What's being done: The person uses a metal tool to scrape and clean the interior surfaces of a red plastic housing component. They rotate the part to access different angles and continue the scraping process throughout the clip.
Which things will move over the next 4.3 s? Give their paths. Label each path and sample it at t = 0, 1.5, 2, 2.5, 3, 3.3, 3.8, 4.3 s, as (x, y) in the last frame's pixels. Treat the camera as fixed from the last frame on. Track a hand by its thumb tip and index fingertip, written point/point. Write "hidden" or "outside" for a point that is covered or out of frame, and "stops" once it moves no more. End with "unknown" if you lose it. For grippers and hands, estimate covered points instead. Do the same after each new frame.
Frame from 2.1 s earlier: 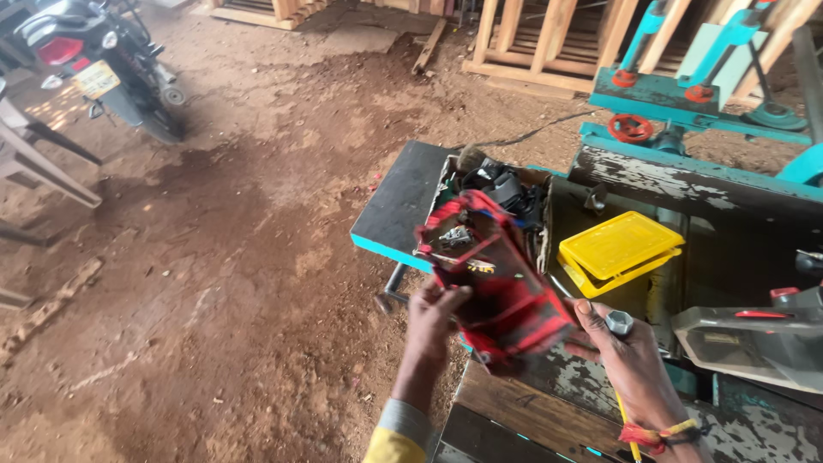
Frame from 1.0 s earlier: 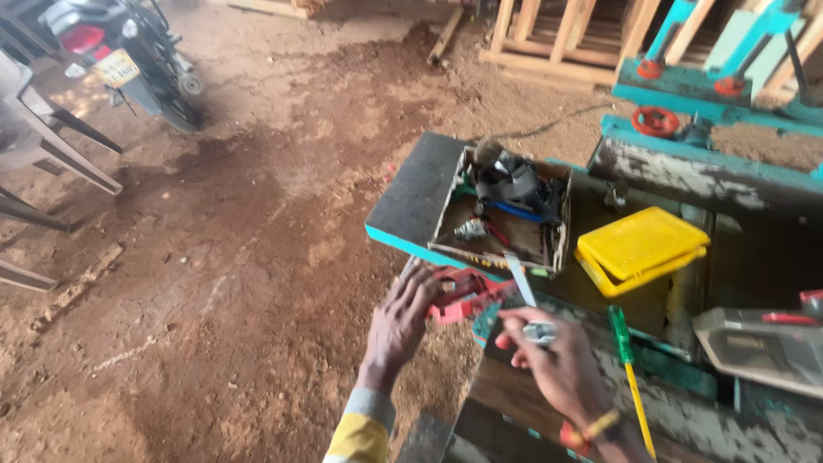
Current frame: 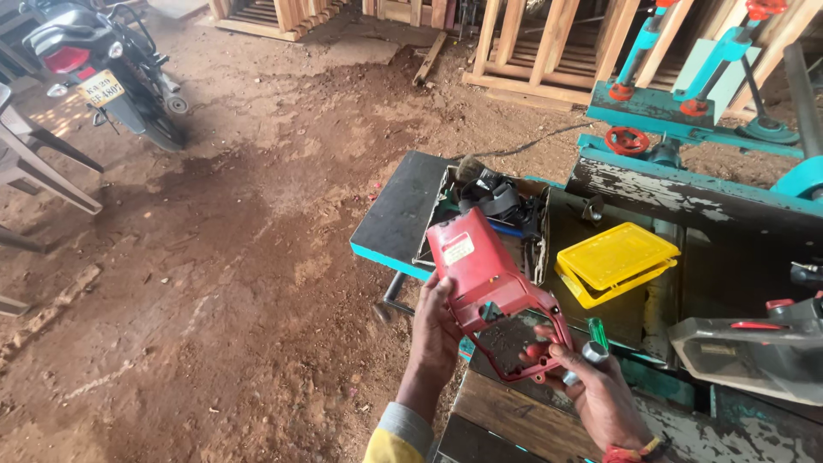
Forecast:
red plastic housing cover: (495, 289) (509, 313) stops
metal socket wrench with screwdriver tip: (581, 358) (525, 337) (523, 337) (526, 330) (541, 327) (526, 340) stops
left hand: (442, 281)/(446, 265) (472, 299)/(473, 289) (464, 302)/(465, 297) (462, 302)/(465, 298) (460, 303)/(465, 301) (458, 304)/(465, 305) (462, 300)/(468, 302) (463, 307)/(468, 306)
right hand: (559, 347)/(542, 331) (534, 360)/(532, 329) (531, 356)/(528, 325) (535, 352)/(531, 323) (550, 347)/(547, 321) (542, 367)/(537, 336) (532, 369)/(529, 339) (529, 361)/(527, 334)

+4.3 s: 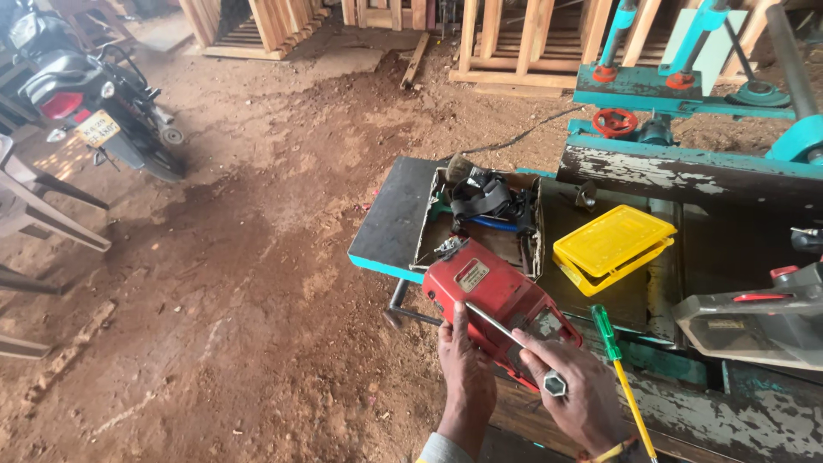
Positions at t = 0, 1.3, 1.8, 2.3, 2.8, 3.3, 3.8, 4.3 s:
red plastic housing cover: (499, 306) (495, 309) (498, 313) (500, 309) (503, 309) (490, 326) (489, 329) (512, 315)
metal socket wrench with screwdriver tip: (513, 336) (534, 331) (539, 316) (518, 294) (559, 288) (532, 279) (531, 283) (553, 264)
left hand: (455, 308)/(462, 306) (454, 314)/(462, 313) (458, 314)/(465, 312) (477, 310)/(474, 312) (474, 305)/(471, 308) (436, 276)/(461, 298) (434, 276)/(458, 296) (510, 268)/(471, 232)
right hand: (525, 356)/(519, 330) (541, 350)/(540, 326) (550, 336)/(546, 310) (532, 315)/(531, 291) (566, 304)/(558, 295) (530, 325)/(518, 310) (529, 331)/(516, 315) (550, 306)/(537, 294)

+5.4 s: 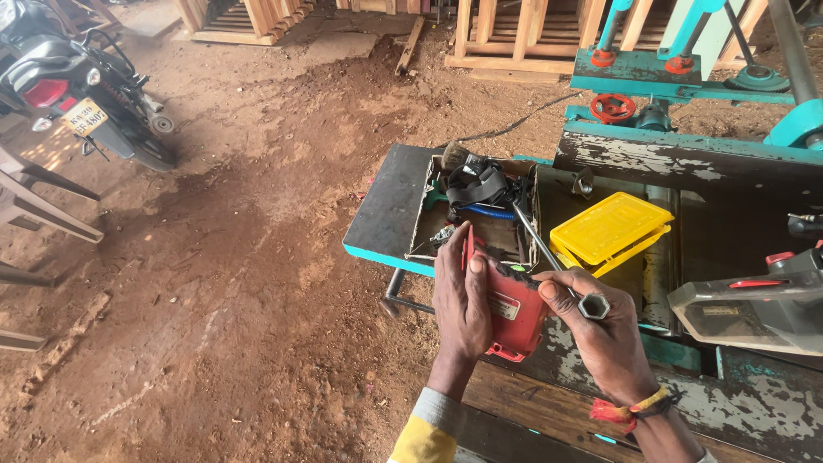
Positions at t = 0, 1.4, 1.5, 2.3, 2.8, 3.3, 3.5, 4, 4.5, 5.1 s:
red plastic housing cover: (507, 302) (498, 303) (498, 303) (497, 298) (497, 305) (495, 305) (491, 303) (490, 306) (485, 303) (495, 310)
metal socket wrench with screwdriver tip: (549, 255) (535, 252) (532, 252) (538, 245) (530, 246) (516, 248) (520, 245) (516, 249) (519, 244) (513, 248)
left hand: (475, 257)/(463, 225) (479, 271)/(445, 229) (483, 274)/(444, 230) (491, 270)/(437, 237) (498, 280)/(493, 250) (477, 248)/(472, 259) (462, 243)/(477, 247) (479, 256)/(474, 255) (437, 243)/(465, 247) (488, 261)/(484, 262)
right hand: (546, 290)/(535, 282) (534, 287)/(524, 280) (530, 287)/(520, 280) (536, 272)/(527, 269) (531, 273)/(524, 269) (515, 283)/(511, 276) (521, 274)/(515, 269) (514, 278)/(507, 271) (519, 274)/(513, 269) (510, 277)/(507, 270)

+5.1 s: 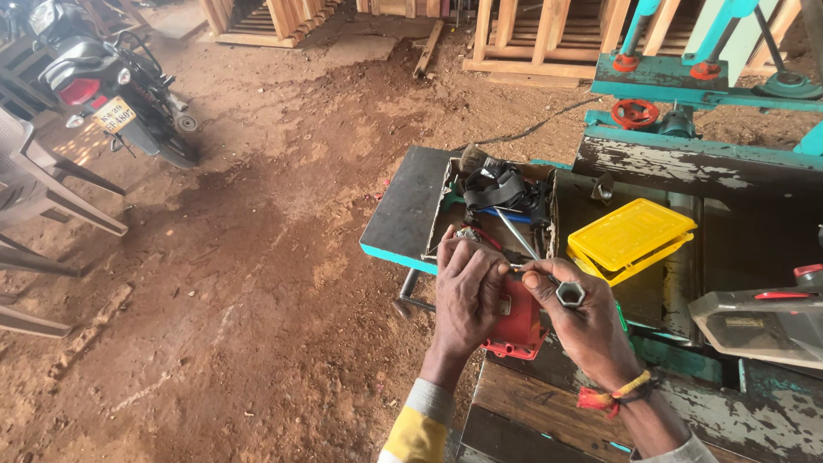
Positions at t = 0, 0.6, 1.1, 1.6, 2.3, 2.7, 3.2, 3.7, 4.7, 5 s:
red plastic housing cover: (512, 311) (514, 315) (500, 317) (472, 282) (435, 255) (421, 257) (428, 256) (428, 256) (430, 270) (433, 268)
metal socket wrench with screwdriver tip: (531, 251) (536, 252) (526, 259) (458, 331) (515, 289) (510, 320) (508, 302) (507, 311) (505, 317) (515, 307)
left hand: (507, 262)/(503, 263) (519, 279)/(519, 259) (463, 253)/(442, 226) (398, 263)/(446, 259) (420, 292)/(431, 258) (398, 260)/(403, 237) (406, 253)/(426, 242) (406, 255)/(424, 246) (409, 271)/(420, 256) (412, 271)/(422, 261)
right hand: (528, 280)/(525, 273) (536, 278)/(527, 281) (519, 301)/(518, 287) (478, 370)/(462, 342) (535, 319)/(518, 292) (528, 336)/(521, 315) (519, 315)/(512, 298) (517, 316)/(506, 301) (515, 323)/(503, 311) (526, 311)/(513, 300)

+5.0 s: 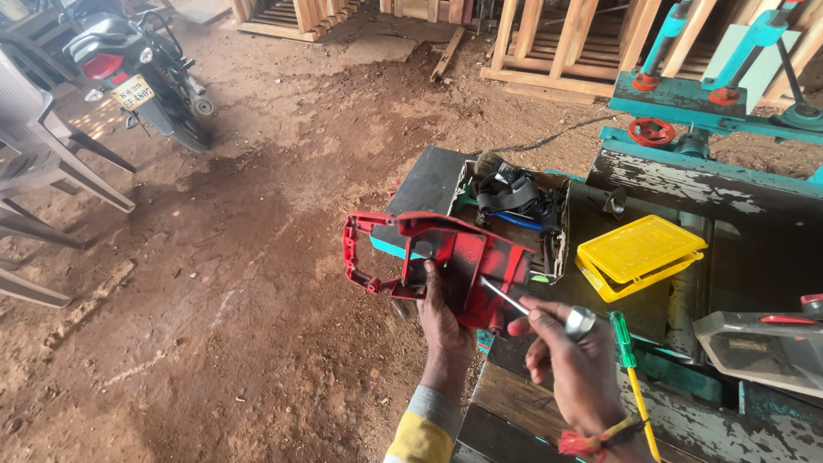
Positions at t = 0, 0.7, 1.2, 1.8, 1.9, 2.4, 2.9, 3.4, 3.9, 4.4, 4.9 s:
red plastic housing cover: (445, 266) (438, 271) (434, 275) (445, 268) (447, 268) (448, 271) (453, 267) (502, 258) (549, 252) stops
metal socket wrench with screwdriver tip: (526, 311) (514, 331) (506, 343) (507, 348) (513, 342) (514, 338) (516, 345) (555, 335) (591, 344) (598, 350) (594, 350)
left hand: (424, 268)/(434, 259) (417, 269)/(422, 256) (415, 274)/(419, 264) (427, 275)/(437, 264) (421, 275)/(435, 260) (405, 273)/(432, 253) (406, 269)/(431, 250) (457, 240)/(484, 237) (505, 231)/(542, 229) (502, 233)/(554, 232) (505, 237)/(544, 234)
right hand: (538, 316)/(525, 304) (523, 329)/(509, 322) (515, 346)/(501, 336) (516, 357)/(504, 347) (518, 346)/(509, 338) (523, 348)/(516, 338) (526, 357)/(518, 339) (560, 349)/(560, 331) (595, 357)/(594, 339) (606, 358)/(599, 344) (601, 366)/(598, 348)

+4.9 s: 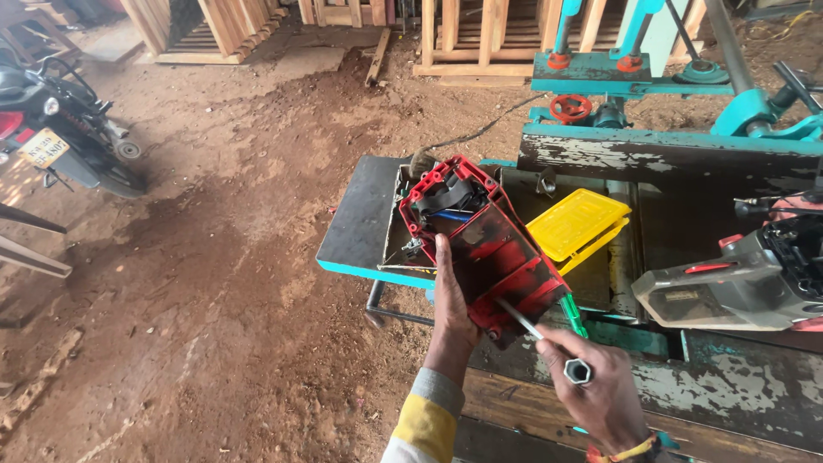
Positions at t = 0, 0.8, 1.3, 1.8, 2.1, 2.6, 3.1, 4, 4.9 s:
red plastic housing cover: (484, 250) (479, 261) (481, 261) (484, 264) (483, 267) (484, 268) (482, 267) (465, 258) (472, 256)
metal socket wrench with screwdriver tip: (536, 333) (566, 304) (566, 299) (565, 301) (562, 301) (562, 301) (564, 302) (536, 329) (546, 310)
left hand: (437, 239)/(477, 229) (428, 254)/(462, 237) (430, 255)/(466, 237) (432, 262)/(467, 245) (431, 264)/(468, 247) (431, 266)/(469, 250) (430, 264)/(461, 249) (412, 260)/(451, 238) (417, 254)/(460, 238)
right hand: (544, 347)/(541, 329) (570, 316)/(573, 294) (568, 314)/(569, 294) (566, 316)/(565, 296) (564, 318)/(563, 297) (563, 318)/(561, 297) (567, 315)/(565, 297) (547, 343)/(540, 327) (561, 335)/(558, 310)

